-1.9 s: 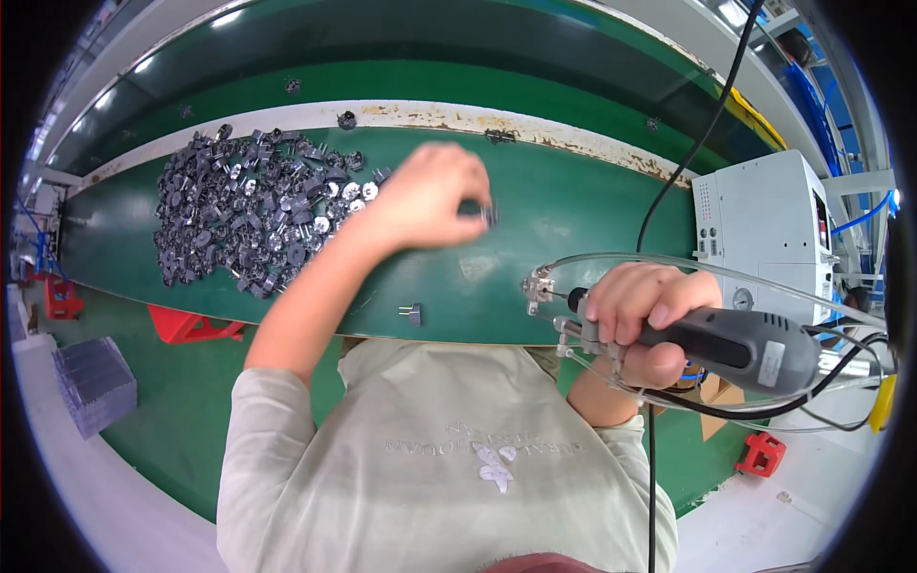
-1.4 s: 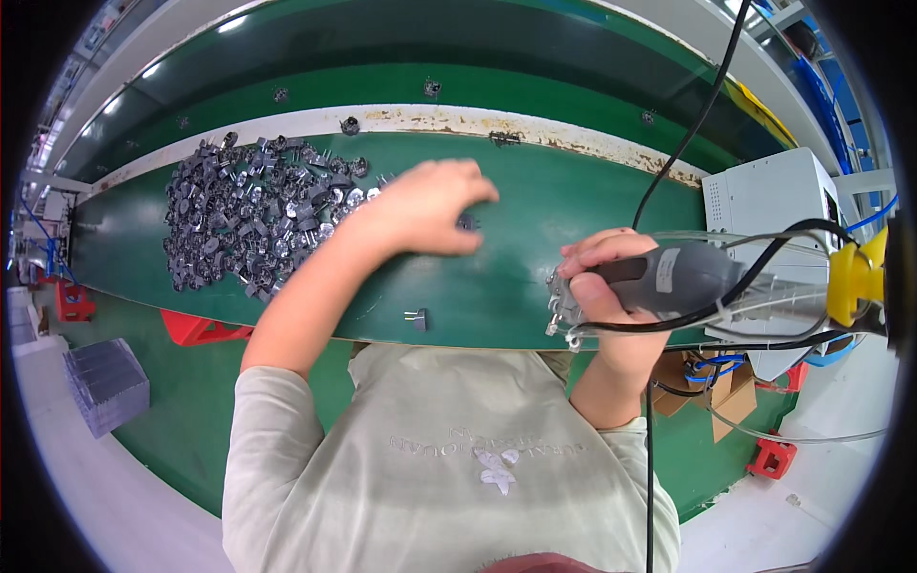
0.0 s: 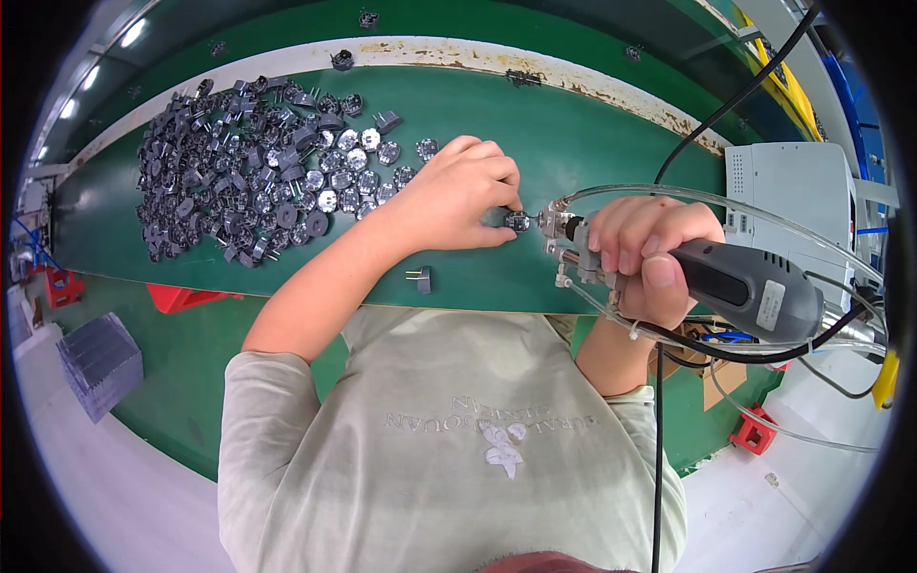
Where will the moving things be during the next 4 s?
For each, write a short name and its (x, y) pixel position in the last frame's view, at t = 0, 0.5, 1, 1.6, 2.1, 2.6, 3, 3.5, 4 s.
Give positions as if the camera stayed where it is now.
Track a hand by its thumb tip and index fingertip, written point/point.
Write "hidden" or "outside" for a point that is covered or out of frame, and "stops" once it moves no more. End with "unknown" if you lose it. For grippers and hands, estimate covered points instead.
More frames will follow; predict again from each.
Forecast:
gray electric screwdriver: (735, 286) (686, 300) (745, 318) (723, 308) (711, 285) (702, 299) (746, 314) (742, 296) (727, 291)
dark two-pin plug insert: (516, 221) (517, 223) (516, 227) (510, 225) (512, 229) (335, 102) (218, 40) stops
dark two-pin plug insert: (633, 53) (633, 53) (633, 53) (633, 53) (633, 53) (633, 53) (558, 85) (520, 222) (506, 221)
left hand: (505, 234)/(509, 211) (498, 233)/(507, 212) (503, 232)/(515, 209) (501, 232)/(512, 210) (498, 230)/(503, 211) (473, 29)/outside (528, 101)/(530, 83) (498, 239)/(510, 207) (500, 240)/(509, 213)
right hand: (632, 264)/(655, 245) (543, 257)/(584, 242) (666, 311)/(665, 276) (608, 291)/(628, 266) (590, 291)/(621, 263) (587, 285)/(622, 265) (643, 298)/(666, 271) (648, 279)/(654, 252) (609, 262)/(629, 248)

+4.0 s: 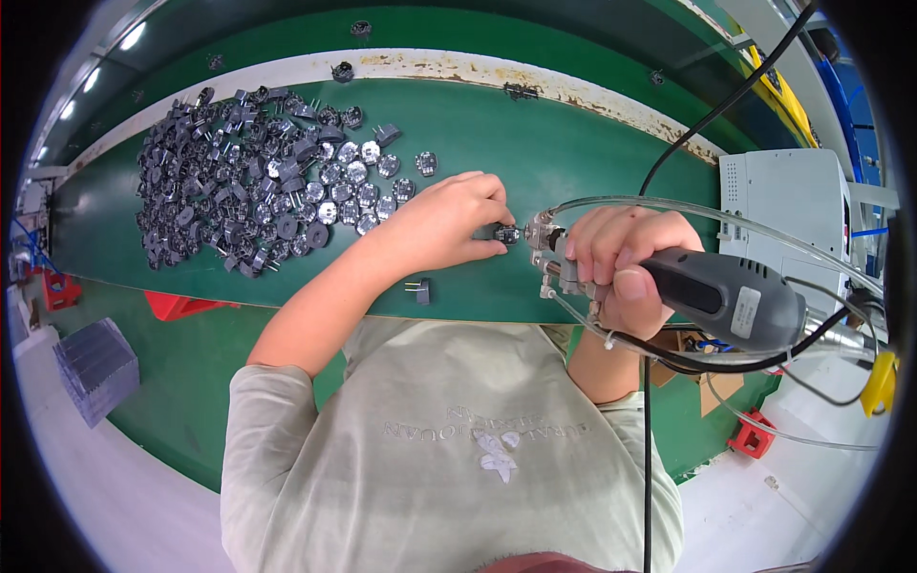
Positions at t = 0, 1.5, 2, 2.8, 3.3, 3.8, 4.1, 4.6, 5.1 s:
gray electric screwdriver: (721, 298) (684, 322) (769, 356) (735, 331) (741, 310) (728, 299) (686, 303) (743, 326) (721, 306)
dark two-pin plug insert: (506, 233) (470, 252) (503, 80) (264, 35) stops
dark two-pin plug insert: (658, 77) (658, 77) (658, 77) (578, 54) (521, 234) (512, 235) (511, 237) stops
left hand: (498, 251)/(506, 223) (496, 248)/(506, 229) (472, 95)/(471, 76) (571, 78)/(561, 61) (503, 245)/(511, 221) stops
right hand: (606, 272)/(625, 258) (531, 291)/(573, 275) (670, 349)/(684, 303) (659, 328)/(665, 289) (649, 288)/(662, 265) (628, 274)/(642, 255) (546, 262)/(589, 255) (652, 318)/(654, 285) (621, 296)/(627, 268)

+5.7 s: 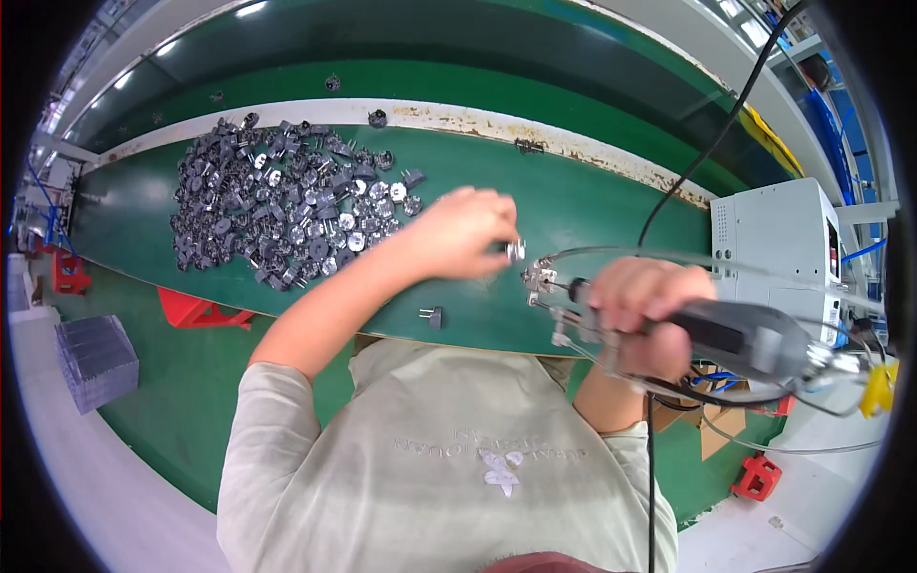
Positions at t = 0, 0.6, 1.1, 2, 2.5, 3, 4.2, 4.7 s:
gray electric screwdriver: (734, 338) (714, 335) (713, 328) (709, 311) (700, 304) (654, 288) (691, 308) (679, 306)
dark two-pin plug insert: (513, 251) (322, 67) stops
dark two-pin plug insert: (433, 317) (431, 319) (510, 258) stops
left hand: (503, 252)/(508, 236) (441, 328)/(458, 294) (518, 261)/(511, 252) (507, 279)/(525, 251) (505, 279)/(514, 256) stops
right hand: (644, 343)/(650, 312) (635, 333)/(648, 300) (629, 331)/(641, 296) (621, 300)/(638, 281) (610, 290)/(628, 275) (545, 266)/(573, 260) (609, 297)/(612, 285) (594, 309)/(609, 289)

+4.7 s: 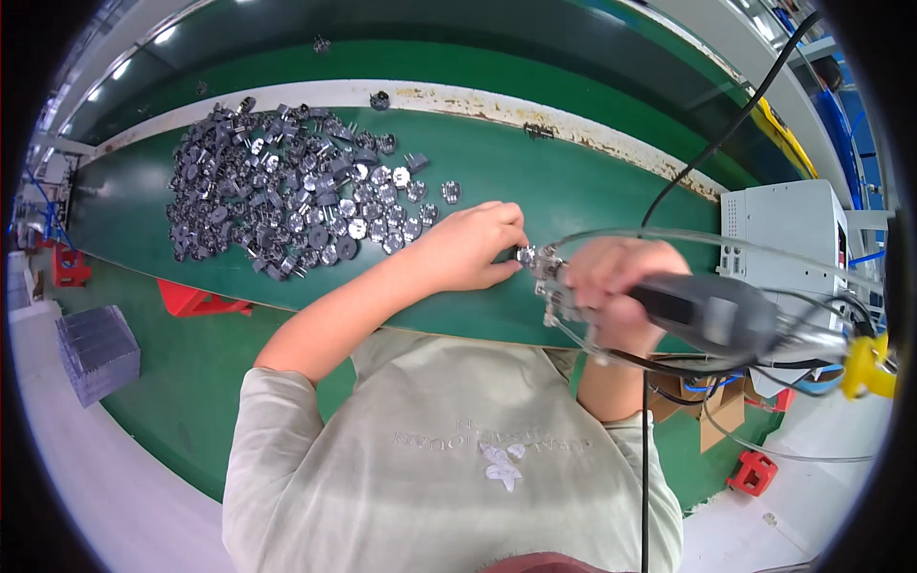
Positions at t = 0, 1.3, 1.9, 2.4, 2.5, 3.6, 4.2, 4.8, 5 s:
gray electric screwdriver: (698, 312) (726, 327) (712, 307) (710, 311) (712, 311) (737, 300) (727, 300) (719, 306) (714, 308)
dark two-pin plug insert: (523, 255) (252, 59) stops
dark two-pin plug insert: (450, 192) (530, 255) (526, 253) (526, 251) stops
left hand: (512, 268)/(520, 247) (522, 266)/(545, 237) (517, 269)/(521, 246) stops
right hand: (610, 311)/(626, 289) (652, 315)/(654, 287) (618, 284)/(638, 272) (634, 291)/(637, 273) (635, 291)/(638, 273) (693, 290)/(692, 271) (655, 289)/(660, 274) (633, 287)/(648, 272) (615, 278)/(631, 271)

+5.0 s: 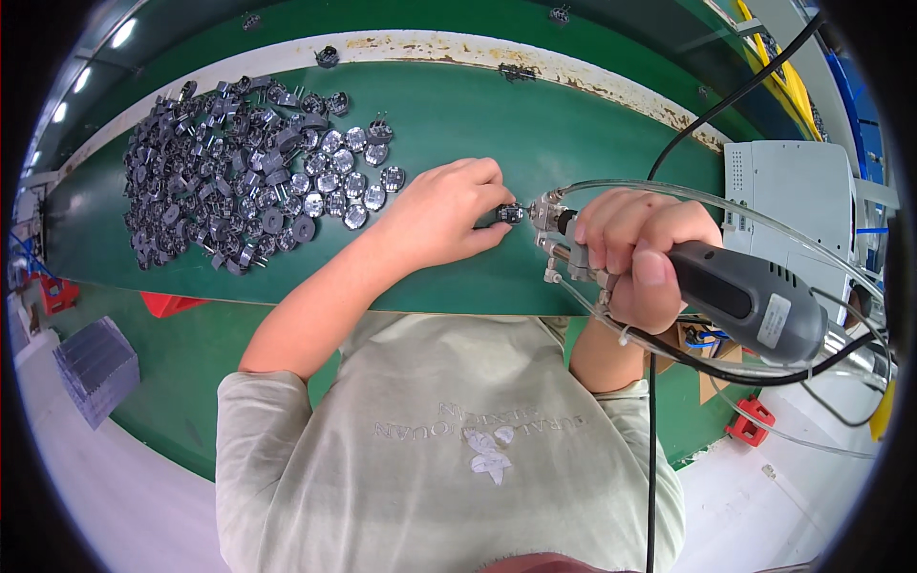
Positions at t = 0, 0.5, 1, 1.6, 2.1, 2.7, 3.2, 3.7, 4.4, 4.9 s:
gray electric screwdriver: (744, 301) (781, 343) (745, 309) (682, 309) (734, 289) (768, 321) (752, 295) (740, 297) (763, 319) (742, 306)
dark two-pin plug insert: (509, 213) (505, 219) (504, 220) (503, 222) (383, 63) outside stops
dark two-pin plug insert: (559, 14) (559, 14) (559, 14) (559, 14) outside (549, 228) (533, 214) (529, 220) (520, 236) (513, 231)
right hand: (624, 257)/(641, 245) (687, 326)/(695, 282) (652, 294)/(648, 259) (528, 281)/(571, 265) (632, 291)/(656, 251) (688, 288)/(693, 268) (652, 264)/(669, 246) (613, 248)/(642, 239) (661, 296)/(671, 271) (640, 286)/(642, 262)

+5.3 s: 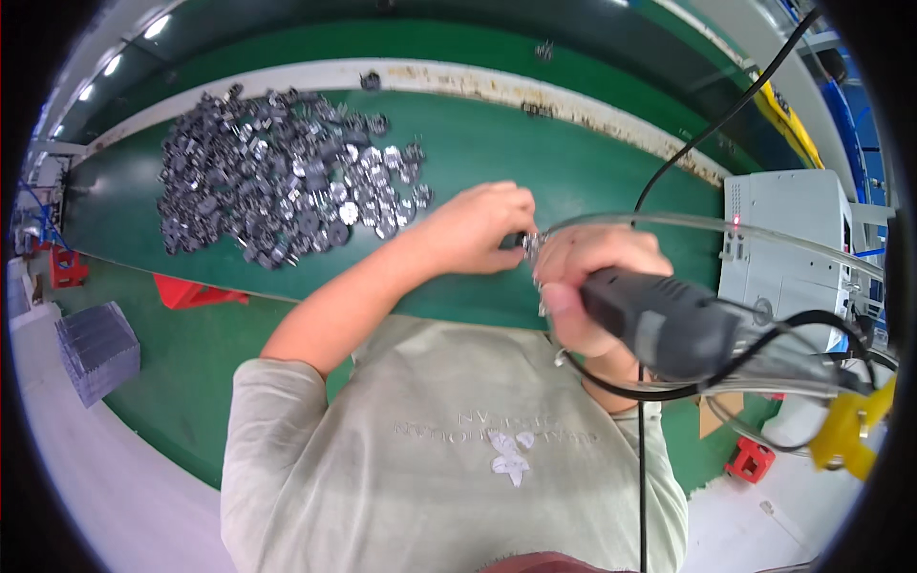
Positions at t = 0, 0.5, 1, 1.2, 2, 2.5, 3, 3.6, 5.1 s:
gray electric screwdriver: (659, 319) (727, 325) (739, 339) (751, 333) (724, 303) (690, 279) (731, 318) (710, 310) (761, 337)
dark two-pin plug insert: (523, 241) (465, 20) (467, 7) (467, 7) (467, 7) (467, 7) hidden hidden hidden
dark two-pin plug insert: (543, 50) (543, 50) (566, 88) (547, 242) (536, 231) (534, 241) (524, 244) (515, 238) outside
dark two-pin plug insert: hidden hidden hidden (673, 107) (673, 107) (673, 107) (673, 107) (673, 107) (562, 205)
left hand: (516, 253)/(526, 237) (471, 40)/(467, 18) (537, 112)/(528, 91) (525, 251)/(524, 224) (508, 255)/(528, 235) (512, 255)/(520, 234) (511, 255)/(523, 233) (511, 255)/(523, 234) (549, 226)/(529, 197)
right hand: (537, 289)/(569, 279) (643, 323)/(661, 290) (651, 311)/(670, 295) (677, 314)/(682, 291) (645, 285)/(643, 263) (575, 264)/(609, 249) (650, 307)/(651, 284) (605, 295)/(616, 279) (688, 311)/(694, 292)

